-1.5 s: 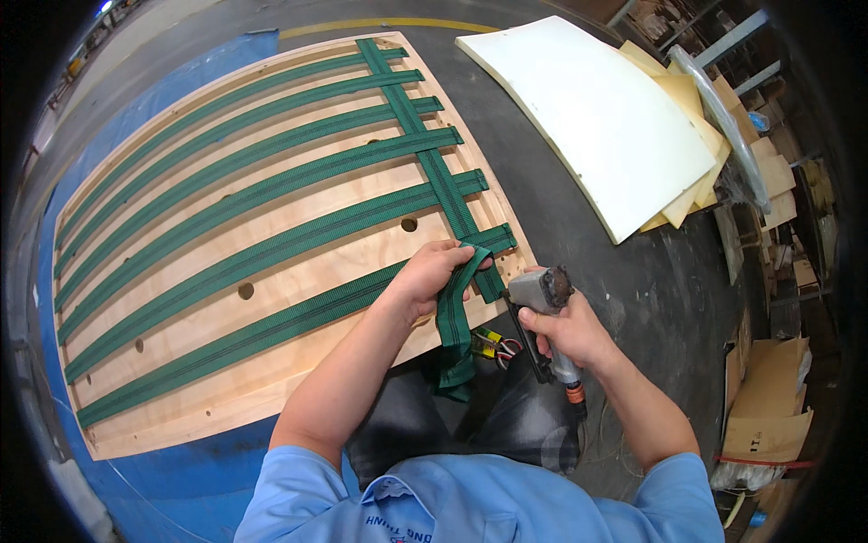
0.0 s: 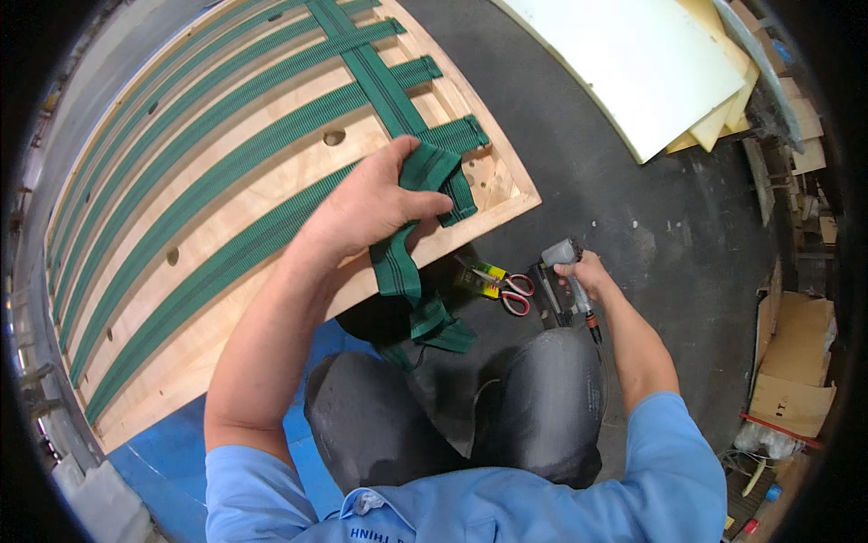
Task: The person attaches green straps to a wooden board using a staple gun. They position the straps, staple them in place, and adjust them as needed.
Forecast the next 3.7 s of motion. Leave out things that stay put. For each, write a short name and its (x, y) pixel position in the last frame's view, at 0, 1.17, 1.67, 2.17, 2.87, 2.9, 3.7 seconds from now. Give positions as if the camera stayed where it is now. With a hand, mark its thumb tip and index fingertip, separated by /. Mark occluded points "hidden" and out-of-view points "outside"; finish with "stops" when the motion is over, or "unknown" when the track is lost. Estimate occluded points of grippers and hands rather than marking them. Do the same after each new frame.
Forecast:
red-handled scissors: (505, 286) (487, 275) (572, 288) (529, 194) (555, 179) (570, 178) hidden
long green webbing strap: (397, 265) (418, 276) (412, 256) (403, 253) (393, 254) (392, 253) (379, 243)
left hand: (444, 207)/(431, 166) (409, 215)/(368, 148) (397, 195)/(393, 154) (389, 186)/(389, 146) (364, 183)/(358, 145) (362, 183)/(355, 147) (342, 193)/(341, 163)
right hand: (553, 268)/(555, 262) (493, 294)/(499, 281) (571, 284)/(572, 255) (534, 224)/(527, 175) (538, 214)/(530, 161) (550, 212)/(547, 160) (516, 221)/(513, 211)

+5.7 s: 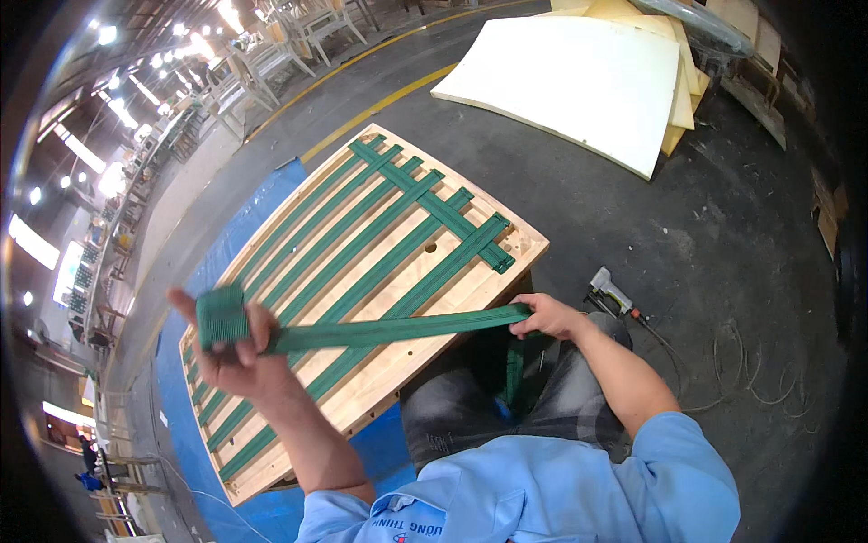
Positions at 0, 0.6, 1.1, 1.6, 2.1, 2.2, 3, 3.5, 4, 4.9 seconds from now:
long green webbing strap: (393, 330) (503, 321) (442, 336) (444, 300) (469, 282) (471, 286) (415, 248) (416, 223) (401, 196) (414, 248)
left hand: (220, 308)/(191, 259) (412, 312)/(444, 298) (393, 295)/(407, 278) (390, 254)/(403, 256) (413, 233)/(405, 228) (420, 243)/(411, 238) (410, 230)/(407, 231) (378, 192)/(383, 201) (389, 190)/(391, 191) (353, 187)/(352, 188)
right hand: (511, 335)/(506, 320) (598, 377)/(581, 334) (505, 349)/(500, 310) (491, 338)/(494, 345) (519, 323)/(525, 324) (519, 302)/(526, 294) (441, 212)/(415, 232) (425, 232)/(423, 246) (407, 175)/(401, 185) (371, 175)/(371, 184)

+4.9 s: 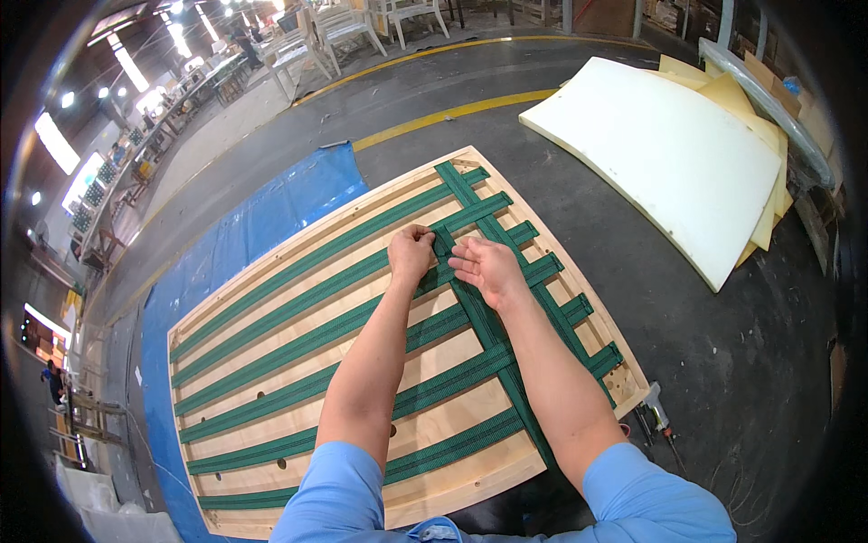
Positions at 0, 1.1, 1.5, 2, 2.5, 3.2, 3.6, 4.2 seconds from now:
long green webbing strap: (488, 333) (482, 343) (500, 335) (497, 333) (500, 344) (503, 357) (501, 350) (499, 349)
left hand: (431, 232)/(428, 230) (419, 201)/(416, 199) (447, 208)/(448, 211) (440, 206)/(439, 205) (420, 219)/(431, 204) (422, 228)/(436, 215) (414, 218)/(427, 204) (421, 233)/(432, 218)
right hand: (469, 236)/(460, 241) (560, 240)/(572, 236) (560, 236)/(569, 236) stops

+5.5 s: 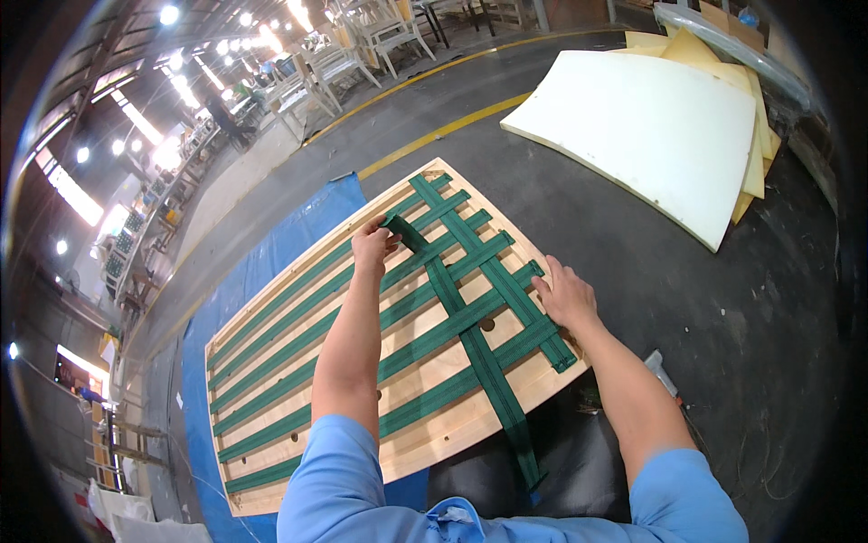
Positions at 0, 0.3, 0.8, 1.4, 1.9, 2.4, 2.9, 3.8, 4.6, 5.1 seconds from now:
grey pneumatic staple gun: (659, 372) (659, 372) (659, 372) (659, 372) (659, 372) (659, 372) (653, 371) (672, 374) (773, 228) (797, 131)
left hand: (387, 229)/(386, 213) (387, 207)/(390, 209) (413, 227)/(404, 234) (391, 213)/(383, 221) (411, 217)/(398, 215) (500, 408)/(489, 370) (505, 412)/(496, 373) (495, 423)/(487, 383) (501, 526)/(469, 519) (685, 299)/(652, 310)
right hand: (537, 277)/(553, 256) (539, 283)/(555, 261) (544, 285)/(562, 261) (534, 287)/(552, 261) (537, 285)/(554, 261) (545, 262)/(559, 249) (658, 370)/(663, 358) (676, 389)/(684, 366) (772, 483)/(777, 463) (788, 153)/(789, 154)

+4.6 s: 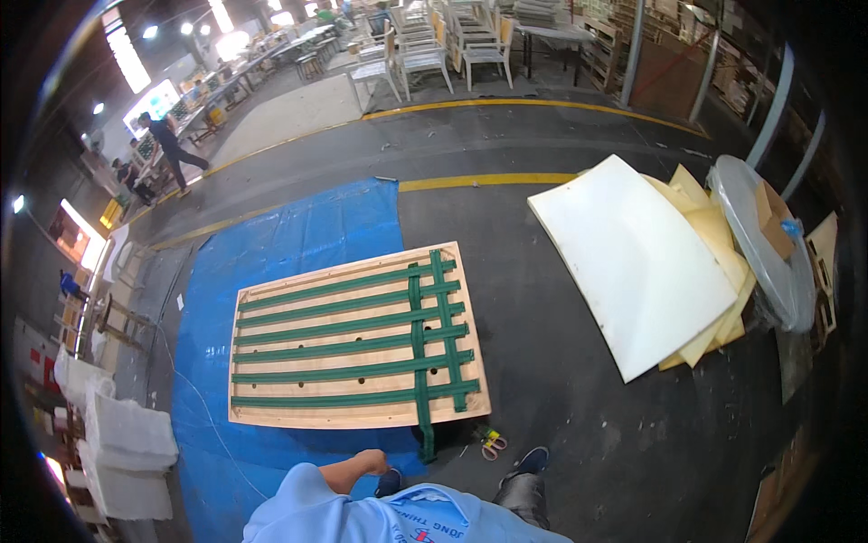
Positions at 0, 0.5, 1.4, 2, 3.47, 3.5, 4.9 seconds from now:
grey pneumatic staple gun: (629, 411) (697, 375) (549, 203) (463, 233) (453, 253) (452, 251) (451, 243)
long green webbing strap: (419, 356) (419, 356) (419, 356) (420, 365) (418, 355) (416, 354) (409, 305)
left hand: (399, 468)/(386, 461) (507, 421)/(498, 414) (444, 287)/(443, 290) (408, 278)/(402, 277) (409, 268)/(406, 266) (409, 268)/(406, 267) (403, 263)/(403, 261)
right hand: (546, 540)/(558, 534) (683, 377)/(689, 375) (554, 216)/(542, 198) (467, 236)/(464, 234) (448, 250)/(448, 243) (445, 247)/(445, 242) (412, 258)/(413, 257)

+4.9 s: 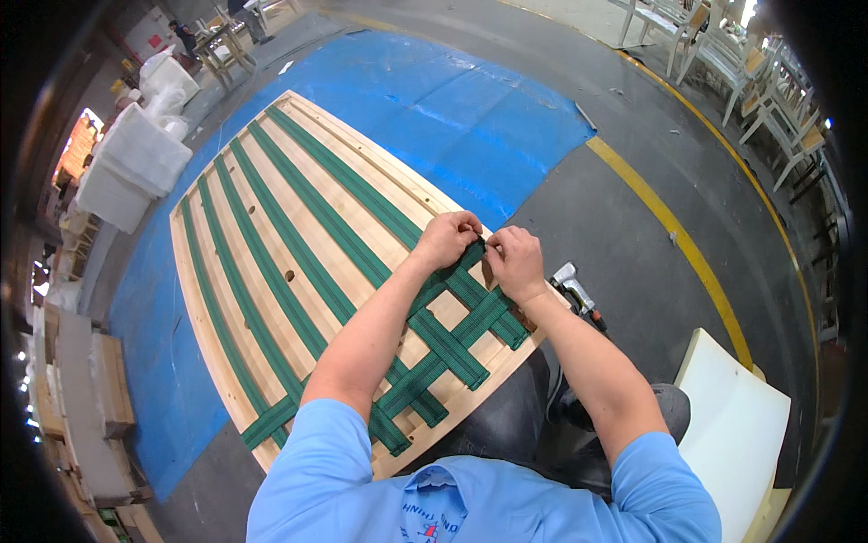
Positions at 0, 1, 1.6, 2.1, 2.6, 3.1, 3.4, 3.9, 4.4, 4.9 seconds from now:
long green webbing strap: (420, 296) (427, 294) (423, 291) (435, 290) (433, 291) (433, 291) (320, 377) (321, 376) (357, 343) (357, 343)
left hand: (473, 234)/(477, 231) (481, 230)/(481, 227) (476, 234)/(478, 229) (479, 233)/(475, 233) (478, 235)/(472, 233) (477, 233)/(471, 232) (476, 233)/(470, 234) (471, 232)/(466, 228) (476, 255)/(482, 234) (475, 257)/(479, 234)

